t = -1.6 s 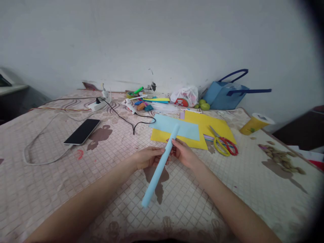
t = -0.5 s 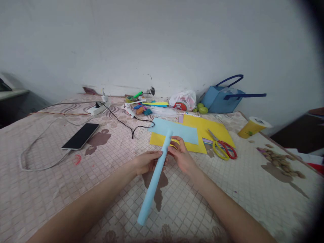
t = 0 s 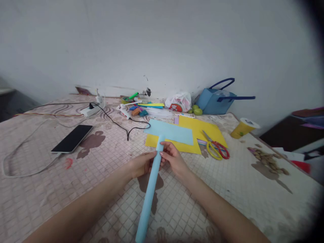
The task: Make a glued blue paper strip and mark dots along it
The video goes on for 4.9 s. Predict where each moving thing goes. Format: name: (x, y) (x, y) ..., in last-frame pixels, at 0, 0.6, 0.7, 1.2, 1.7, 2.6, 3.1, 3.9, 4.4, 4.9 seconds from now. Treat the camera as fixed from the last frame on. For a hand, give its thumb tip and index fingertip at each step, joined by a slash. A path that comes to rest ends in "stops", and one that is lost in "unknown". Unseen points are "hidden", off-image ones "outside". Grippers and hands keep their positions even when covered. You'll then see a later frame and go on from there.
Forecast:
rolled light blue paper strip: (153, 178) (152, 171) (151, 172) (149, 169) (135, 164) (140, 158) (142, 157) (142, 158) (136, 166) (135, 165)
red and yellow scissors: (212, 145) (212, 145) (212, 145) (212, 145) (212, 145) (212, 145) (212, 145) (212, 145) (216, 144) (175, 160)
left hand: (158, 152)/(163, 157) (157, 151)/(161, 155) (157, 151)/(161, 155) (154, 149)/(158, 153) (150, 145)/(152, 150) (149, 144)/(150, 149) (149, 146)/(150, 147) (149, 146)/(151, 147) (150, 146)/(151, 147) (147, 143)/(149, 144)
right hand: (162, 153)/(162, 145) (165, 148)/(165, 147) (164, 148)/(165, 149) (167, 145)/(165, 151) (163, 148)/(162, 154) (163, 148)/(162, 155) (163, 149)/(162, 154) (203, 141)/(205, 140) (216, 148)/(218, 149) (187, 159)/(169, 169)

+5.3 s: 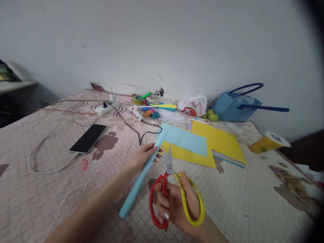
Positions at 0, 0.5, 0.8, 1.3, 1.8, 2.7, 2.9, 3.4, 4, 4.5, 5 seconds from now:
red and yellow scissors: (172, 180) (173, 178) (176, 179) (179, 181) (190, 176) (196, 152) (195, 152) (198, 151) stops
right hand: (185, 172)/(160, 190) (186, 171)/(163, 191) (185, 172)/(165, 191) (189, 172)/(170, 194) (197, 172)/(178, 186) (197, 157)/(198, 150) (197, 156)/(199, 148) (199, 158)/(203, 149) stops

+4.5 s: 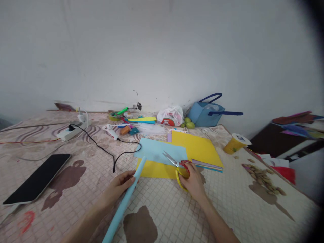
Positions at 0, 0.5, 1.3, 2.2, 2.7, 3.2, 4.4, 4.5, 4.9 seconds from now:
rolled light blue paper strip: (129, 194) (129, 193) (127, 197) (133, 203) stops
red and yellow scissors: (179, 167) (178, 167) (163, 172) (169, 163) stops
left hand: (137, 179)/(139, 174) (136, 178)/(138, 175) (133, 175)/(137, 174) (134, 178)/(137, 177) (134, 177)/(137, 176) (134, 177)/(137, 176) (142, 192)/(142, 184) (141, 194)/(141, 189) (140, 191)/(141, 188)
right hand: (180, 173)/(182, 164) (179, 173)/(182, 165) (161, 178)/(162, 176) (174, 163)/(173, 160) (172, 139)/(172, 141) unknown

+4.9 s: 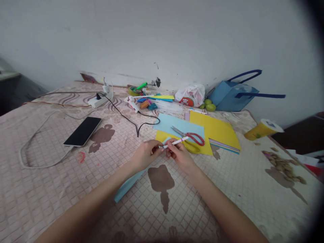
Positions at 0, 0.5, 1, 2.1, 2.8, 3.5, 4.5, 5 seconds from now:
rolled light blue paper strip: (145, 167) (144, 166) (144, 166) (145, 165) (144, 166) (142, 153) (144, 153) (144, 154)
white marker pen: (175, 142) (178, 143) (189, 141) (184, 145) (187, 142) (175, 145) (181, 132) (179, 135)
left hand: (163, 150)/(163, 150) (162, 148)/(159, 152) (156, 159)/(160, 148) (163, 160)/(164, 149) (157, 161)/(161, 154) (160, 153)/(161, 142) (159, 154)/(159, 145) (154, 156)/(156, 153)
right hand: (169, 144)/(168, 146) (175, 141)/(173, 144) (183, 139)/(183, 140) (179, 143)/(177, 145) (184, 139)/(182, 143) (177, 145)/(177, 150) (186, 135)/(186, 135) (182, 137)/(182, 136)

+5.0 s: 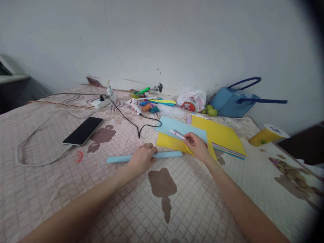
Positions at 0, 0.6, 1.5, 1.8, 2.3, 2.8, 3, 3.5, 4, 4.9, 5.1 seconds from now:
red and yellow scissors: (188, 142) (188, 142) (189, 141) (189, 141) (189, 141) (191, 137) (192, 135) (197, 137) (181, 142) (188, 139) (185, 141)
white marker pen: (182, 136) (182, 120) (179, 120) stops
right hand: (184, 140)/(184, 138) (188, 121)/(187, 121) (194, 144)/(197, 142) (189, 145)/(195, 141) (189, 145)/(195, 142) (193, 142)/(195, 142) (196, 140)/(194, 142) (190, 143)/(193, 145) (176, 154)/(181, 147) (186, 145)/(188, 142) (184, 147)/(186, 144)

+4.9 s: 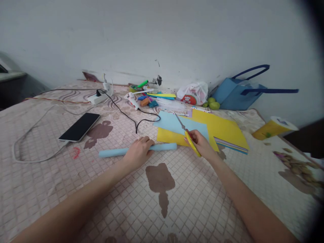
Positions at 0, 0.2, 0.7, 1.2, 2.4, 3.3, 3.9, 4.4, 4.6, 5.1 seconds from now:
rolled light blue paper strip: (138, 150) (138, 150) (138, 150) (127, 151) (102, 148) (93, 124) (120, 139) (123, 130) (128, 129) (129, 134)
red and yellow scissors: (187, 134) (183, 135) (194, 134) (216, 132) stops
white hot glue gun: (132, 101) (132, 101) (132, 101) (132, 101) hidden (210, 81) (219, 123) (178, 138) (175, 142) (176, 142)
left hand: (152, 150)/(155, 147) (152, 151)/(155, 147) (150, 149)/(153, 146) (146, 151)/(148, 145) (125, 162)/(127, 150) (104, 139)/(108, 137) (132, 145)/(133, 145) (132, 135)/(134, 135) (133, 133)/(136, 135) (133, 138)/(137, 136)
right hand: (185, 140)/(187, 137) (182, 141)/(185, 139) (194, 139)/(198, 134) (215, 133)/(220, 134) unknown

